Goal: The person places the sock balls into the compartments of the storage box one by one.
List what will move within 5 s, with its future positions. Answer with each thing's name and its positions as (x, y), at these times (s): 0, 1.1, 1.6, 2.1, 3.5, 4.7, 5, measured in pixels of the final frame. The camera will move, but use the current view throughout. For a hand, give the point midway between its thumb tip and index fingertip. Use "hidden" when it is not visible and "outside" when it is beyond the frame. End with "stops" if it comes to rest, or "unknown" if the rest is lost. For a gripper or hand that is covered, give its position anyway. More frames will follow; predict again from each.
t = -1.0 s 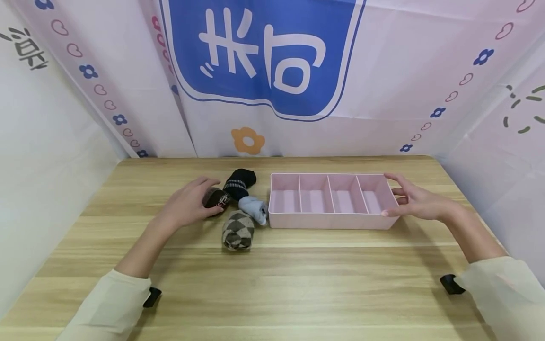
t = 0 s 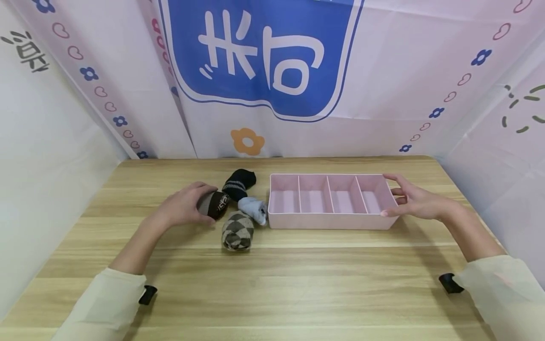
gray and brown sock ball: (212, 205) (203, 206) (217, 191) (233, 187) (258, 180) (289, 181) (299, 179)
left hand: (210, 205) (200, 207) (216, 193) (231, 189) (254, 181) (283, 181) (293, 179)

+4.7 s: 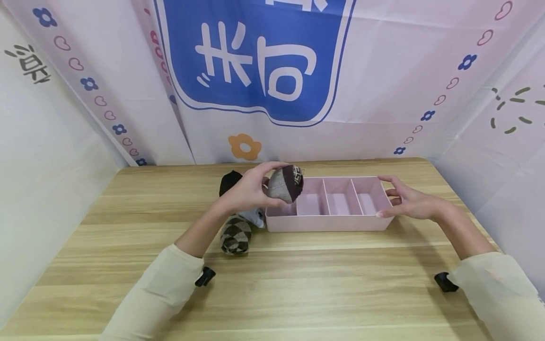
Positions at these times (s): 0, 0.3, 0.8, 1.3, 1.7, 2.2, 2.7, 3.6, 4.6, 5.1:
gray and brown sock ball: (285, 184) (295, 182) (308, 184) (320, 187) (329, 191) (336, 191) (345, 192) (361, 189) (371, 192) (370, 196)
left hand: (279, 184) (289, 182) (302, 184) (316, 188) (326, 192) (328, 191) (337, 191) (356, 189) (368, 191) (366, 195)

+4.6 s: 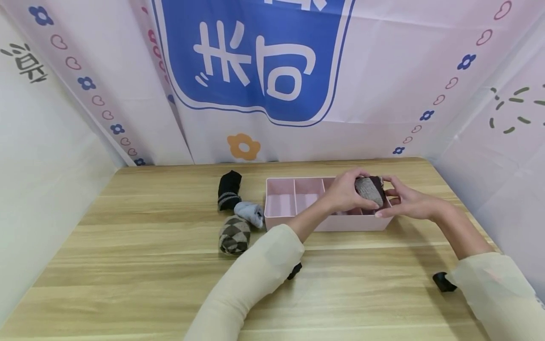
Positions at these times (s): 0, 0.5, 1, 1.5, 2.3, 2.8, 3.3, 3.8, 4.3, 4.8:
gray and brown sock ball: (370, 192) (369, 196) (368, 201) stops
left hand: (367, 191) (365, 195) (364, 199) (362, 201) (324, 192) (291, 185) (250, 172) (223, 173) (218, 181) (216, 178)

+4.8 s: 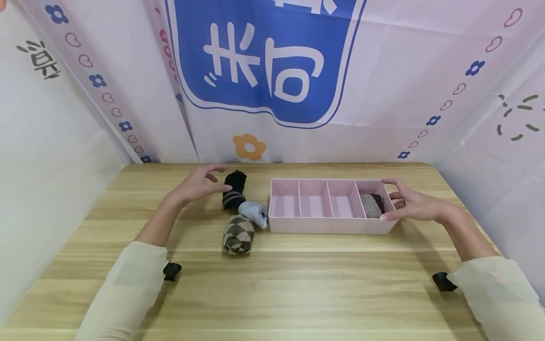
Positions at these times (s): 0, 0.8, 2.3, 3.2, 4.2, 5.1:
black striped sock ball: (234, 190) (234, 190) (228, 189) (244, 178) (268, 176) (294, 178)
left hand: (222, 177) (223, 183) (221, 189) (235, 178) (259, 176) (286, 178)

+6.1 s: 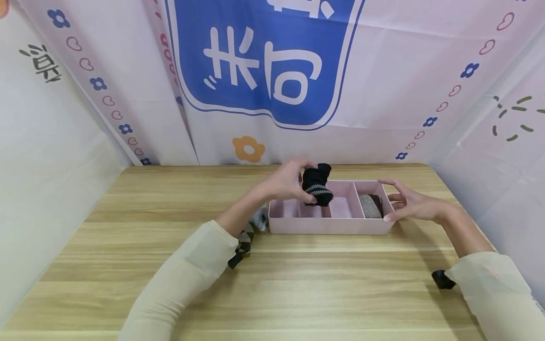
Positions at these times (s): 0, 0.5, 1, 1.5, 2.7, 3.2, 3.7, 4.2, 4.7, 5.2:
black striped sock ball: (317, 185) (325, 186) (333, 189) (341, 192) (344, 202) stops
left hand: (309, 186) (316, 187) (324, 189) (332, 191) (334, 203) (332, 201) (304, 193) (278, 197) (253, 199) (251, 206)

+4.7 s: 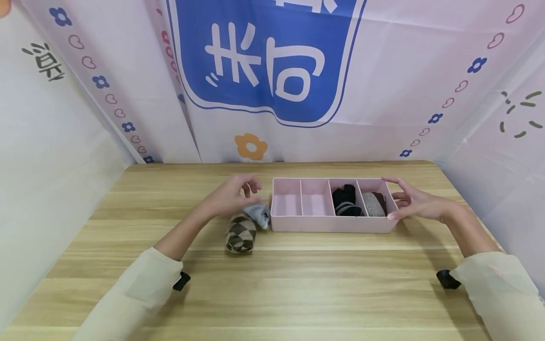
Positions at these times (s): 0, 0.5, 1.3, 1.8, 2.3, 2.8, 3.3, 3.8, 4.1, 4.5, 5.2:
light blue sock ball: (258, 214) (258, 214) (256, 208) (256, 209) (254, 208) (256, 205) (258, 199) (260, 196) (262, 193) (267, 191) (273, 187)
left hand: (255, 197) (253, 204) (249, 205) (249, 206) (249, 201) (248, 200) (249, 193) (251, 190) (252, 187) (258, 184) (263, 180)

